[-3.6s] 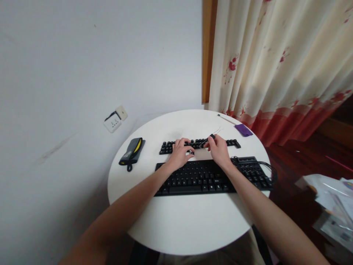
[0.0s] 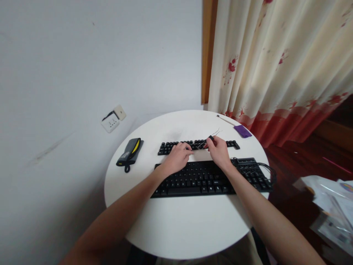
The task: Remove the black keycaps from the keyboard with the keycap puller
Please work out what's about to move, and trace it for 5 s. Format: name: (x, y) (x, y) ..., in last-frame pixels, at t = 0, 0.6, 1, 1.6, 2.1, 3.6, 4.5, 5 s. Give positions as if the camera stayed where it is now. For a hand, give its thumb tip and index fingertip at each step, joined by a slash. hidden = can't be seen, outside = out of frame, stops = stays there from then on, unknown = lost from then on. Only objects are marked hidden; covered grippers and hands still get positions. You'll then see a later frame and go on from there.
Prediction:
wire keycap puller with black handle: (210, 138) (206, 141) (191, 161) (188, 166) (191, 157) (219, 134) (217, 135) (211, 136)
black wired keyboard: (207, 178) (203, 179) (197, 178) stops
black keycap: hidden hidden hidden hidden (190, 170) (196, 150) stops
left hand: (189, 155)/(196, 155) (189, 199)/(199, 162) (183, 184)/(187, 170) (187, 183)/(183, 179) (188, 175)/(185, 175) (197, 154)/(198, 153) (193, 152)/(195, 144) (194, 152)/(195, 142)
right hand: (207, 138)/(207, 144) (202, 143)/(203, 150) (190, 165)/(192, 172) (188, 169)/(192, 175) (188, 159)/(193, 167) (219, 133)/(214, 140) (216, 134)/(212, 141) (209, 136)/(207, 143)

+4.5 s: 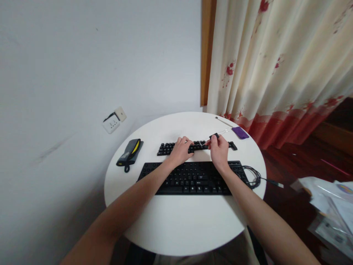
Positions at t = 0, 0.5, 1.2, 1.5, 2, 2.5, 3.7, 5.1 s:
wire keycap puller with black handle: (215, 136) (209, 137) (189, 167) (190, 165) (197, 149) (204, 140) (212, 137) (216, 135)
black keycap: hidden hidden hidden hidden (192, 157) (195, 150) (194, 145) (195, 151)
left hand: (192, 153)/(194, 145) (192, 153)/(193, 143) (186, 181)/(186, 175) (190, 183)/(186, 176) (194, 167)/(192, 165) (196, 153)/(199, 150) (197, 146)/(197, 144) (196, 153)/(198, 144)
right hand: (214, 135)/(209, 142) (206, 137)/(205, 144) (190, 171)/(196, 177) (192, 169)/(195, 174) (194, 150)/(198, 160) (201, 141)/(201, 147) (209, 136)/(206, 145) (215, 134)/(210, 143)

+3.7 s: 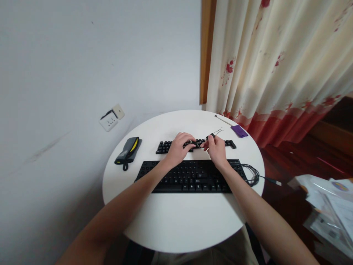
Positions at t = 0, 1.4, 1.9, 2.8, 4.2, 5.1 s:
wire keycap puller with black handle: (211, 136) (215, 134) (213, 134) (194, 160) (204, 140) (207, 139)
left hand: (196, 144)/(196, 143) (195, 152)/(197, 143) (192, 151)/(193, 140) (191, 183)/(190, 178) (198, 154)/(199, 150) (200, 153)/(203, 151)
right hand: (209, 135)/(205, 144) (214, 133)/(209, 142) (212, 133)/(207, 143) (194, 165)/(196, 171) (201, 141)/(200, 149) (204, 139)/(203, 148)

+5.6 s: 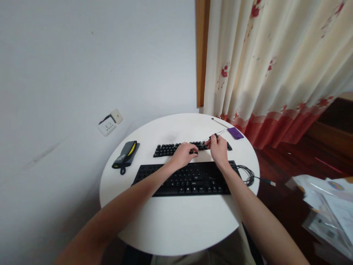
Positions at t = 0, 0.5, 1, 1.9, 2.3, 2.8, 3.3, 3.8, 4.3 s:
wire keycap puller with black handle: (213, 136) (216, 135) (215, 135) (203, 140) (201, 157) (212, 145) (214, 144) stops
black keycap: hidden hidden hidden hidden hidden (201, 177) (198, 176) (195, 174) (192, 173)
left hand: (198, 155)/(199, 152) (198, 155)/(198, 153) (195, 153)/(197, 145) (190, 158)/(192, 160) (195, 166)/(193, 172) (202, 183)/(206, 179) (207, 180)/(203, 179) (208, 177)/(204, 175) (192, 177)/(195, 173)
right hand: (213, 135)/(208, 144) (214, 134)/(209, 143) (213, 134)/(208, 143) (202, 140)/(199, 139) (197, 160)/(199, 165) (209, 144)/(210, 149) (210, 144)/(211, 149) (212, 144)/(212, 148) (213, 143)/(212, 148)

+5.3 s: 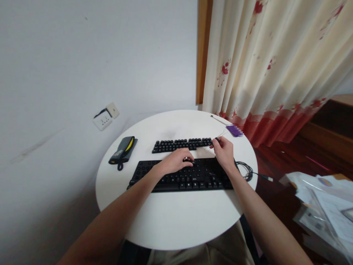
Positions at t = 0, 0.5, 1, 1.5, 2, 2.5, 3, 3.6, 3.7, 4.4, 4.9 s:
wire keycap puller with black handle: (217, 139) (217, 139) (217, 139) (217, 139) (218, 138) (223, 137) (223, 137) (223, 137) (223, 137) (250, 141) (238, 156)
black keycap: (192, 161) (193, 156) (192, 156) (195, 162) (196, 155) (203, 150) (203, 148) stops
left hand: (194, 164)/(194, 162) (193, 158)/(197, 154) (193, 164)/(197, 155) (196, 168)/(201, 159) (195, 157)/(196, 155) (202, 152)/(202, 150) (201, 150)/(201, 147) (200, 149)/(200, 147) (200, 149)/(200, 147) (212, 175)/(210, 159) (214, 193)/(217, 161)
right hand: (214, 139)/(213, 144) (214, 139)/(213, 144) (214, 139)/(213, 144) (214, 140)/(213, 144) (215, 138)/(214, 143) (222, 136)/(219, 140) (221, 136)/(219, 140) (221, 136)/(219, 140) (221, 136)/(219, 140) (246, 137)/(243, 141) (237, 153)/(235, 160)

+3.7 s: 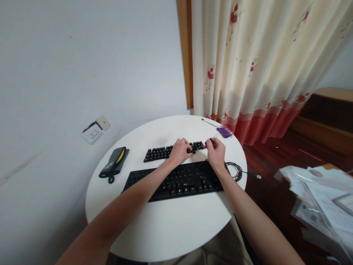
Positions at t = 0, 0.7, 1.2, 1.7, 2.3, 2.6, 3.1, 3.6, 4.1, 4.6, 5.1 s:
wire keycap puller with black handle: (210, 141) (236, 142) (225, 158) (207, 167) (217, 164) (221, 164) (220, 164) (226, 161) (226, 161) (226, 161) (231, 161)
black keycap: hidden hidden hidden hidden (212, 175) (212, 174) (213, 172) (204, 155) (209, 149) stops
left hand: (192, 153)/(192, 152) (203, 180)/(201, 163) (206, 197)/(207, 165) (209, 184)/(211, 179) (212, 182)/(211, 178) (212, 180)/(212, 175) (210, 178)/(213, 175) (206, 157)/(207, 155) (212, 151)/(211, 151) (212, 150)/(211, 149) (206, 148)/(206, 148)
right hand: (208, 140)/(207, 144) (232, 139)/(230, 143) (223, 155)/(223, 162) (207, 171)/(209, 178) (215, 165)/(213, 170) (218, 166)/(213, 170) (218, 166)/(215, 172) (225, 160)/(220, 168) (226, 160)/(219, 166) (226, 159)/(220, 166) (230, 159)/(225, 166)

